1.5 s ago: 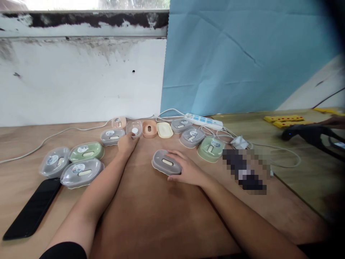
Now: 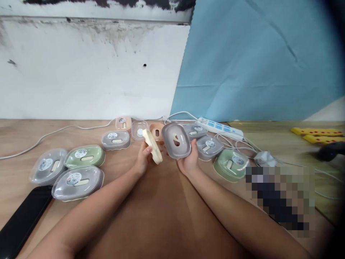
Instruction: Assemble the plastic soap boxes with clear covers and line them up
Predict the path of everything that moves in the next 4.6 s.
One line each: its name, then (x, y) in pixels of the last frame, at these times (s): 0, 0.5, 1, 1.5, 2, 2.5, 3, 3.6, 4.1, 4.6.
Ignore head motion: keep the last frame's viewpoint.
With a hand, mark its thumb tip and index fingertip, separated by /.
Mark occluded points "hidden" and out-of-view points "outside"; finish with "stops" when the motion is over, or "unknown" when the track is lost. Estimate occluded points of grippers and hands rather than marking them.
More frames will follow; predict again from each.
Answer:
grey slotted soap box insert: (176, 140) (163, 144) (160, 130) (155, 131) (158, 134) stops
cream soap box base: (153, 146) (146, 148) (137, 147) (137, 147) (151, 145) (178, 137) (176, 139) (180, 143) stops
clear soap box cover: (209, 146) (209, 146) (209, 146) (209, 146) (209, 146) (209, 146) (209, 146) (202, 148) (178, 158) (177, 147)
grey slotted soap box insert: (209, 148) (209, 148) (209, 148) (209, 148) (209, 148) (209, 148) (209, 148) (202, 151) (171, 177) (171, 177)
left hand: (151, 146)/(154, 139) (142, 140)/(153, 146) (137, 137)/(147, 135) (141, 138)/(147, 136) (155, 144)/(146, 132) (163, 152)/(163, 150) (163, 154)/(164, 154) (164, 153)/(164, 155) (164, 155)/(164, 146) (160, 160)/(161, 152)
right hand: (192, 140)/(175, 133) (176, 145)/(173, 135) (173, 131)/(169, 125) (161, 134)/(163, 129) (159, 156)/(160, 140) (180, 138)/(185, 130) (174, 143)/(176, 135) (191, 156)/(199, 137) (176, 163)/(175, 151) unknown

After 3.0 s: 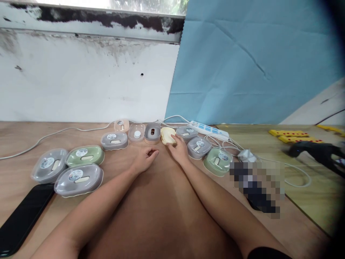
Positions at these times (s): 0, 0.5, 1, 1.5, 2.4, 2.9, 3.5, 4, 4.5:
clear soap box cover: (198, 146) (193, 147) (171, 153) (170, 143) (137, 131) stops
grey slotted soap box insert: (198, 148) (193, 150) (166, 171) (166, 171) (166, 171) (162, 169) (165, 152) (175, 139) (172, 140)
left hand: (159, 152)/(159, 153) (159, 151)/(159, 153) (159, 152)/(159, 145) (156, 157)/(156, 149) (142, 139)/(139, 137) (145, 140)/(142, 133) (170, 162)/(154, 139) (154, 149)/(156, 143) (162, 159)/(161, 144)
right hand: (168, 143)/(170, 135) (183, 155)/(190, 138) (170, 159)/(169, 149) unknown

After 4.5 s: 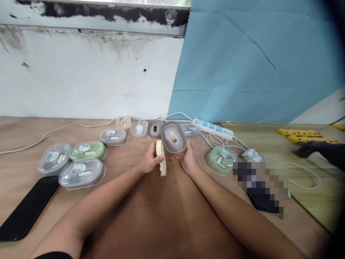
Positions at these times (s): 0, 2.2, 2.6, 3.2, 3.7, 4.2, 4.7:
grey slotted soap box insert: (174, 137) (155, 127) stops
cream soap box base: (161, 158) (175, 127) (172, 132) stops
clear soap box cover: (221, 158) (221, 158) (221, 158) (221, 158) (193, 156) (162, 139) (134, 128)
green slotted soap box insert: (220, 160) (220, 160) (220, 160) (220, 160) (191, 158) (167, 157) (165, 157)
left hand: (163, 156)/(162, 141) (165, 153)/(162, 138) (165, 153)/(164, 141) (165, 151)/(165, 147) (171, 161)/(168, 146) (159, 145)/(156, 138) (130, 129)/(130, 130)
right hand: (189, 139)/(170, 142) (185, 130)/(178, 138) (178, 132)/(181, 144) (217, 132)/(221, 131) (190, 147)/(200, 150) (181, 140)/(173, 140) (167, 151)/(166, 147)

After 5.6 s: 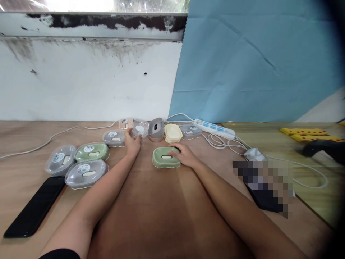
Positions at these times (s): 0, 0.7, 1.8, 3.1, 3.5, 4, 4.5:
green slotted soap box insert: (167, 158) (163, 155) hidden (154, 124) stops
cream soap box base: hidden hidden (167, 161) (150, 137) (150, 138) (149, 136) (181, 117)
left hand: (140, 135)/(132, 128) (148, 138)/(148, 136) (169, 167)/(167, 142) (145, 133)/(146, 126) (145, 135)/(145, 126) (145, 139)/(139, 126) (156, 141)/(147, 128)
right hand: (169, 151)/(167, 147) (165, 167)/(163, 144) unknown

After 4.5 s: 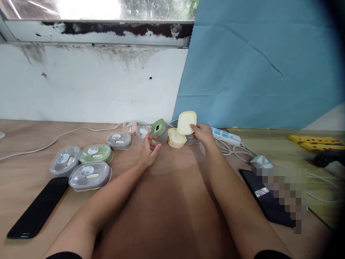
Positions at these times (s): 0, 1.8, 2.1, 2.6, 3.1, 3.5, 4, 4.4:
cream soap box base: (187, 122) (178, 135) stops
clear soap box cover: hidden hidden (194, 155) (178, 172) (173, 170) (179, 162) (142, 123) (141, 129)
grey slotted soap box insert: hidden hidden (194, 157) (179, 173) (173, 173) (172, 173) stops
left hand: (160, 145)/(152, 132) (159, 147)/(156, 137) (164, 154)/(161, 141) (174, 181)/(178, 159) (173, 176)/(173, 158) (168, 161)/(171, 152) (140, 131)/(133, 123) (140, 129)/(132, 123)

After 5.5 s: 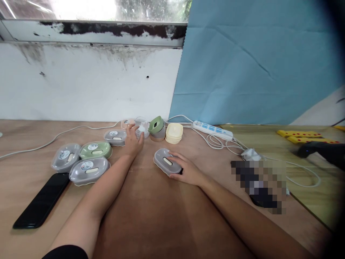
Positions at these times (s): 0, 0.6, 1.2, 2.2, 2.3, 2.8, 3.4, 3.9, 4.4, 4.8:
grey slotted soap box insert: (168, 162) (174, 157) (180, 153) (163, 125) (150, 117) (157, 118) stops
cream soap box base: hidden (173, 167) (174, 172) (174, 172) (174, 172) (174, 171) (185, 151) (176, 128) (175, 129) (184, 129)
left hand: (143, 134)/(140, 128) (171, 166)/(166, 140) (170, 159)/(170, 144) (161, 141)/(159, 139) (151, 131)/(153, 135) (156, 122)/(151, 130) (152, 128)/(148, 126) (130, 163)/(128, 157) (112, 171)/(111, 159) (114, 169)/(111, 157)
right hand: (170, 177)/(166, 157) (182, 165)/(177, 152) (197, 150)/(184, 150) (200, 146)/(186, 144) (191, 148)/(182, 146) (175, 170)/(171, 154) (185, 164)/(185, 156) (171, 132)/(178, 126) (173, 134)/(176, 130) (191, 128)/(198, 125)

